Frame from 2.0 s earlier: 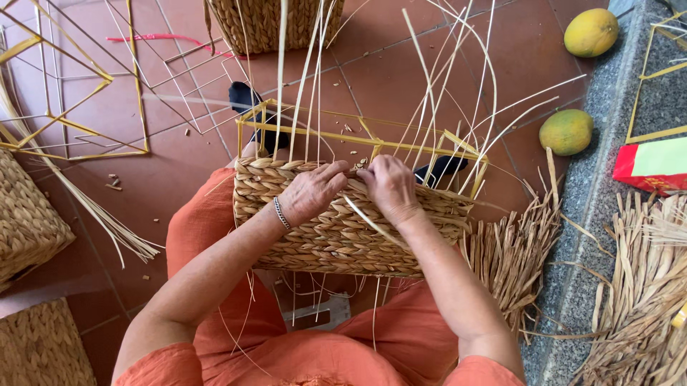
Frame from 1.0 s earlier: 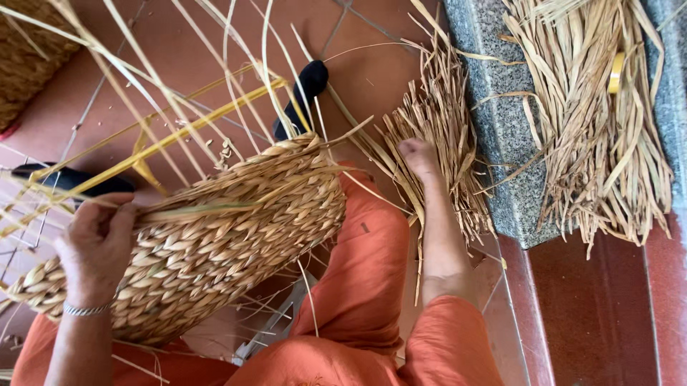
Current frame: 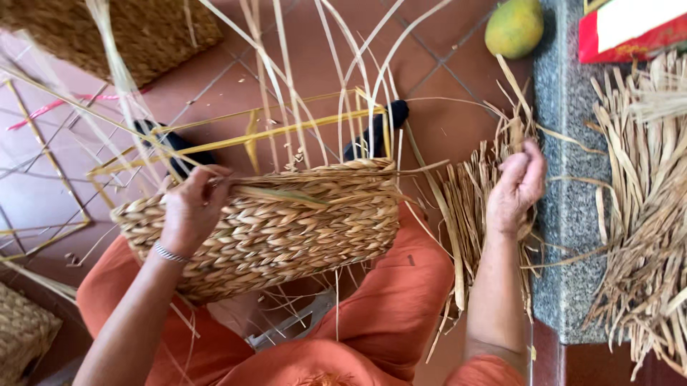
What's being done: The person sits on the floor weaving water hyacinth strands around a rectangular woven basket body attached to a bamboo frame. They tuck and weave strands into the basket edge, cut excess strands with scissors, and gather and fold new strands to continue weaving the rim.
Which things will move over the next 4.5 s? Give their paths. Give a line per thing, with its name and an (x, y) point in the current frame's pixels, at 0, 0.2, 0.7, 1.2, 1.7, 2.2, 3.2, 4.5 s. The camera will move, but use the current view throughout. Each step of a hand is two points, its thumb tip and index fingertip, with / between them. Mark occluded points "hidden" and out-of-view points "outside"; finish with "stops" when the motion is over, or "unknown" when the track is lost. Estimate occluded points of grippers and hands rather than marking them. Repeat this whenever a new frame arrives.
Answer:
woven water hyacinth basket on yellow frame: (263, 220) (263, 219) (270, 208) (275, 208) (283, 200) (276, 199) (276, 212) (268, 205)
dried water hyacinth strand: (517, 137) (467, 164) (328, 155) (339, 148) (325, 166) (308, 3) (296, 134) (316, 139)
left hand: (226, 183)/(224, 174) (232, 175)/(229, 171) (245, 190)/(242, 184) (250, 157)/(242, 150) (277, 168)/(277, 149) (263, 146)/(256, 133) (190, 204)/(191, 192) (137, 167)/(140, 172)
right hand: (517, 154)/(522, 142) (383, 158)/(384, 151) (257, 170)/(269, 165) (266, 167)/(268, 159) (323, 184)/(327, 167) (279, 139)/(276, 132) (313, 142)/(311, 133) (369, 148)/(356, 166)

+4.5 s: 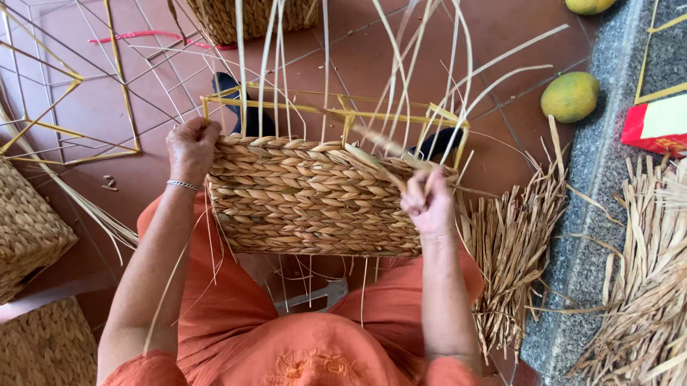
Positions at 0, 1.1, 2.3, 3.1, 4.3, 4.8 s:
dried water hyacinth strand: (392, 147) (435, 163) (407, 170) (393, 198) (425, 153) (391, 157)
left hand: (216, 124)/(215, 129) (329, 148)/(344, 140) (364, 153)/(363, 147) (361, 145)/(361, 122) (383, 156)/(380, 155) (369, 162)/(372, 155)
right hand: (438, 168)/(422, 181) (385, 175)/(396, 166) (398, 154)/(401, 150) (386, 173)/(394, 165) (443, 152)/(462, 151) (392, 161)/(404, 149)

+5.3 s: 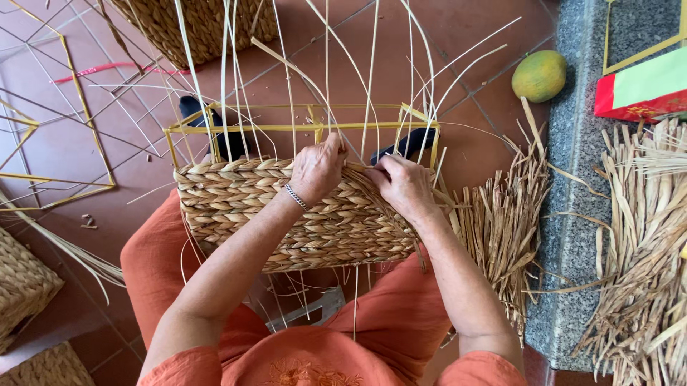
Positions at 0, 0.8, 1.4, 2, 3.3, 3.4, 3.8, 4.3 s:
dried water hyacinth strand: (370, 188) (393, 167) (344, 104) (359, 94) (386, 173) (389, 173) (403, 180) (396, 179)
left hand: (343, 153)/(339, 148) (352, 150)/(357, 143) (350, 152)/(340, 151) (359, 151)/(353, 143) (355, 156)/(355, 135) (355, 156)/(356, 133) (362, 155)/(348, 141) (359, 175)/(369, 160)
right hand: (369, 173)/(380, 173) (381, 190)/(386, 180) (372, 152)/(374, 145) (369, 170)/(365, 162) (401, 172)/(406, 171) (417, 171)/(424, 173) (465, 202)/(480, 202) (416, 185)/(423, 183)

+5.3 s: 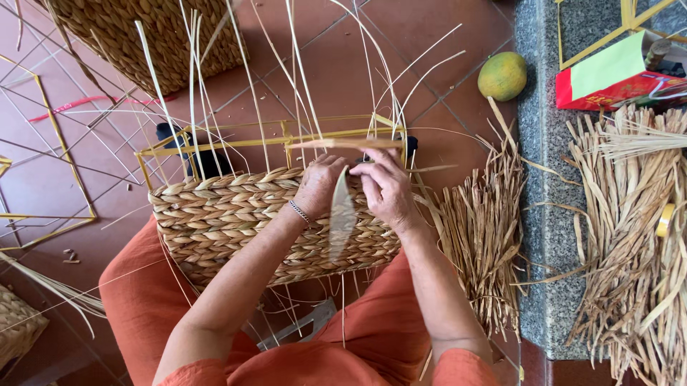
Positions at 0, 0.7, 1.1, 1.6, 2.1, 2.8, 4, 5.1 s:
dried water hyacinth strand: (349, 144) (360, 181) (374, 178) (380, 180) (393, 143) (381, 117) (371, 171) (384, 187)
left hand: (346, 175)/(351, 165) (344, 164)/(341, 159) (348, 162)/(345, 151) (352, 186)/(366, 169) (356, 166)/(350, 165) (356, 159)/(351, 151) (335, 162)/(341, 157) (356, 142)/(359, 132)
right hand: (365, 171)/(360, 168) (364, 176)/(379, 178) (387, 186)/(401, 177) (394, 191)/(392, 186) (423, 156)/(441, 142) (361, 182)/(362, 172) (384, 165)/(387, 155) (405, 185)/(411, 184)

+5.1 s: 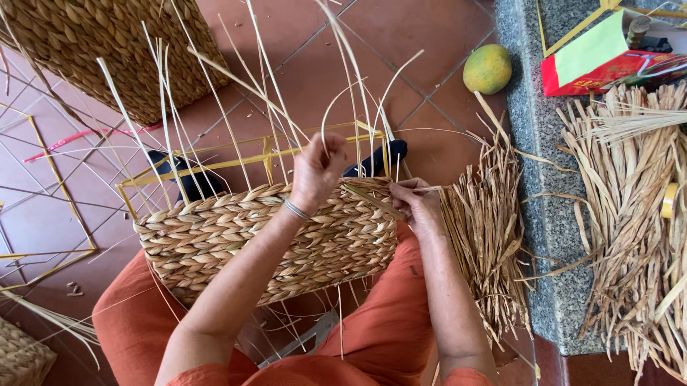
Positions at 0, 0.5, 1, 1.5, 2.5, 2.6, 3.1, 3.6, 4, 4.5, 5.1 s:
dried water hyacinth strand: (370, 191) (368, 193) (368, 193) (368, 193) (362, 184) (363, 185) (369, 185) (370, 149) (291, 112) (327, 108) (435, 174)
left hand: (338, 149)/(339, 139) (314, 135)/(291, 96) (367, 133)/(364, 113) (366, 231)/(359, 235) (342, 164)/(340, 164) (344, 161)/(341, 157) (345, 168)/(348, 161) (349, 167)/(343, 165) (339, 166)/(334, 155) (359, 179)/(357, 170) (357, 160)/(348, 150)
right hand: (394, 187)/(401, 185) (410, 140)/(422, 140) (374, 154)/(377, 154) (376, 150)/(378, 144) (371, 186)/(378, 180) (371, 190)/(377, 189) (379, 198)/(382, 190) (431, 153)/(406, 134) (357, 166)/(358, 143) (370, 168)/(374, 157) (386, 179)/(397, 178)

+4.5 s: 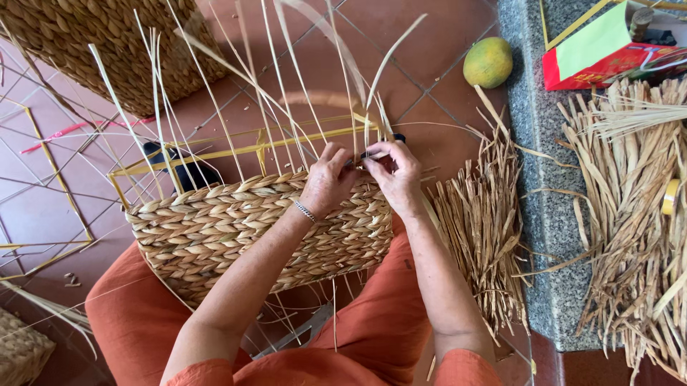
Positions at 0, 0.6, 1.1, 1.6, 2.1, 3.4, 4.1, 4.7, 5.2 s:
dried water hyacinth strand: (322, 100) (432, 168) (425, 174) (366, 136) (362, 125) (384, 185) (385, 182) hidden hidden
dried water hyacinth strand: hidden hidden hidden hidden hidden hidden (455, 220) (442, 173) (432, 178)
left hand: (355, 172)/(353, 163) (354, 153)/(345, 143) (354, 168)/(361, 158) (362, 158)/(355, 159) (358, 158)/(352, 151) (354, 181)/(351, 172) (355, 184)/(354, 174) (357, 188)/(357, 184) (358, 182)/(357, 178)
right hand: (367, 161)/(370, 150) (383, 173)/(394, 171) (386, 190)/(389, 179) (417, 149)/(431, 143) (372, 165)/(371, 157) (437, 209)/(435, 211) (448, 190)/(455, 184) (377, 176)/(384, 172) (365, 175)/(372, 168)

